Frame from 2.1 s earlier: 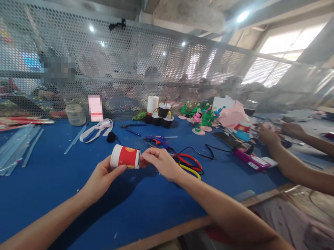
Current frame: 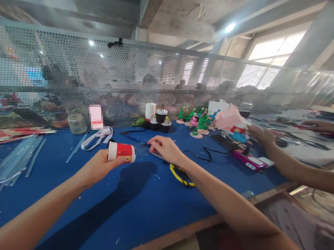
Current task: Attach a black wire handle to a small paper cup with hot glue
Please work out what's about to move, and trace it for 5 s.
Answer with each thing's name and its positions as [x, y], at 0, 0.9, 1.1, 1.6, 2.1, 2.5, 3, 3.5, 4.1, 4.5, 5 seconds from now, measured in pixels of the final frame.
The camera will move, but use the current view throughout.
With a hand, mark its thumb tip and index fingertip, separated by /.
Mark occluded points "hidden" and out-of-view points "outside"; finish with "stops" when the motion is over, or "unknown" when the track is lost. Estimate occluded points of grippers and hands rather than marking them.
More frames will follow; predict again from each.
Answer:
red and white paper cup: [122, 152] [115, 158] [115, 159] [113, 159] [113, 159] [113, 159] [113, 160] [114, 161] stops
blue hot glue gun: [151, 144] [163, 133] [159, 144] [156, 151] [155, 152] [156, 151] [154, 153] [155, 152] [154, 152] [155, 153] [153, 156]
black wire with pom-pom: [122, 152] [126, 152] [126, 153] [111, 148] [112, 147] [112, 148] [111, 149] [111, 150] stops
left hand: [129, 159]/[132, 156] [116, 158]/[118, 156] [115, 159]/[118, 155] [115, 158]/[117, 155] [115, 158]/[116, 154] [115, 159]/[117, 155] [114, 158]/[116, 156] [116, 159]/[118, 157] stops
right hand: [152, 142]/[149, 147] [158, 143]/[158, 147] [154, 156]/[152, 158] [150, 162]/[155, 167] [150, 164]/[155, 169] [151, 163]/[155, 167] [149, 165]/[155, 170] [150, 163]/[155, 169] [149, 164]/[155, 170] [149, 163]/[155, 169] [149, 167]/[155, 171]

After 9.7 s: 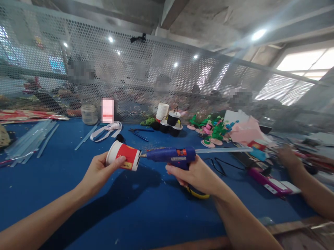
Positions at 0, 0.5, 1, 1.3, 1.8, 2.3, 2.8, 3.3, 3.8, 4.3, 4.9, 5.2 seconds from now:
red and white paper cup: [124, 156] [124, 156] [124, 157] [125, 157] [135, 160] [137, 158] [136, 165] [136, 168] [127, 154] [121, 151] stops
blue hot glue gun: [173, 156] [174, 151] [170, 160] [174, 143] [161, 144] [161, 141] [158, 148] [156, 148] [163, 149] [159, 158] [160, 158] [162, 157]
black wire with pom-pom: [124, 142] [124, 142] [124, 143] [124, 142] [135, 146] [149, 158] [137, 155] [136, 157] [131, 143] [125, 139] stops
left hand: [126, 157]/[128, 156] [125, 157]/[127, 155] [125, 155]/[127, 154] [125, 157]/[128, 156] [134, 175]/[137, 167] [145, 156]/[144, 155] [143, 160]/[141, 160] [143, 161]/[142, 161] [132, 150]/[132, 148] [126, 145]/[126, 143] stops
right hand: [166, 167]/[172, 172] [167, 163]/[169, 167] [163, 172]/[171, 178] [164, 154]/[163, 158] [151, 154]/[152, 152] [153, 152]/[153, 152] [150, 157]/[144, 155] [149, 159]/[144, 156] [154, 158]/[153, 159] [152, 166]/[155, 171] [153, 165]/[155, 170] [154, 164]/[157, 173]

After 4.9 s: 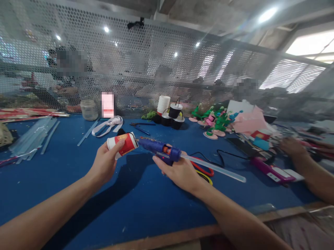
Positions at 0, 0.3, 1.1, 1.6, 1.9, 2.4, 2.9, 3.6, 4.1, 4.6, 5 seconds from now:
red and white paper cup: [123, 144] [123, 145] [139, 161] [140, 163] [138, 160] [130, 154] stops
blue hot glue gun: [162, 150] [164, 149] [165, 140] [156, 147] [164, 141] [169, 149] [168, 153] [168, 152] [169, 150] stops
black wire with pom-pom: [126, 133] [126, 133] [140, 146] [144, 159] [136, 152] [131, 149] stops
left hand: [127, 139]/[127, 137] [127, 140]/[127, 137] [144, 158]/[145, 158] [148, 159]/[147, 158] [144, 155]/[142, 156] [134, 149]/[133, 150] [134, 149]/[132, 150] [134, 148]/[133, 149] stops
right hand: [155, 158]/[157, 162] [157, 156]/[160, 165] [158, 149]/[152, 151] [151, 156]/[144, 152] [157, 151]/[154, 151] [165, 158]/[167, 163] [163, 162]/[171, 169] [164, 160]/[167, 165] [165, 159]/[173, 168] [164, 158]/[171, 169] [164, 157]/[170, 169]

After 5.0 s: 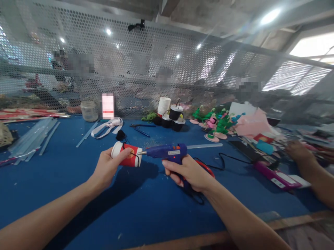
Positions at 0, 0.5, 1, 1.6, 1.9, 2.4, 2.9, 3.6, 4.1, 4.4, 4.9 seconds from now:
blue hot glue gun: [169, 152] [171, 149] [170, 152] [175, 147] [175, 149] [174, 148] [173, 151] [172, 150] [171, 153] stops
right hand: [163, 161]/[169, 174] [164, 158]/[169, 171] [165, 160]/[171, 173] [167, 156]/[172, 169] [167, 157]/[174, 171] [167, 156]/[172, 169] [165, 160]/[171, 173] [164, 158]/[168, 171] [163, 163]/[169, 175] stops

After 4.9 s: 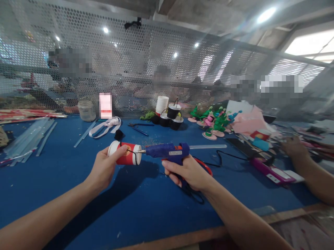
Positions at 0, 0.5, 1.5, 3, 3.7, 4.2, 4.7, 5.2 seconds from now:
red and white paper cup: [125, 153] [125, 153] [125, 152] [126, 150] [136, 156] [137, 159] stops
blue hot glue gun: [170, 152] [169, 153] [174, 139] [164, 138] stops
black wire with pom-pom: [125, 149] [125, 149] [125, 150] [126, 148] [137, 146] [140, 142] stops
left hand: [128, 146]/[128, 146] [129, 147]/[127, 148] [129, 150]/[129, 150] [131, 149]/[130, 149] [138, 149]/[138, 155] [139, 152]/[140, 155] stops
right hand: [162, 162]/[168, 173] [162, 162]/[168, 173] [167, 148]/[165, 155] [172, 87]/[161, 96] [143, 151]/[146, 153] [151, 148]/[148, 145] [152, 148]/[150, 146] [153, 148]/[150, 146]

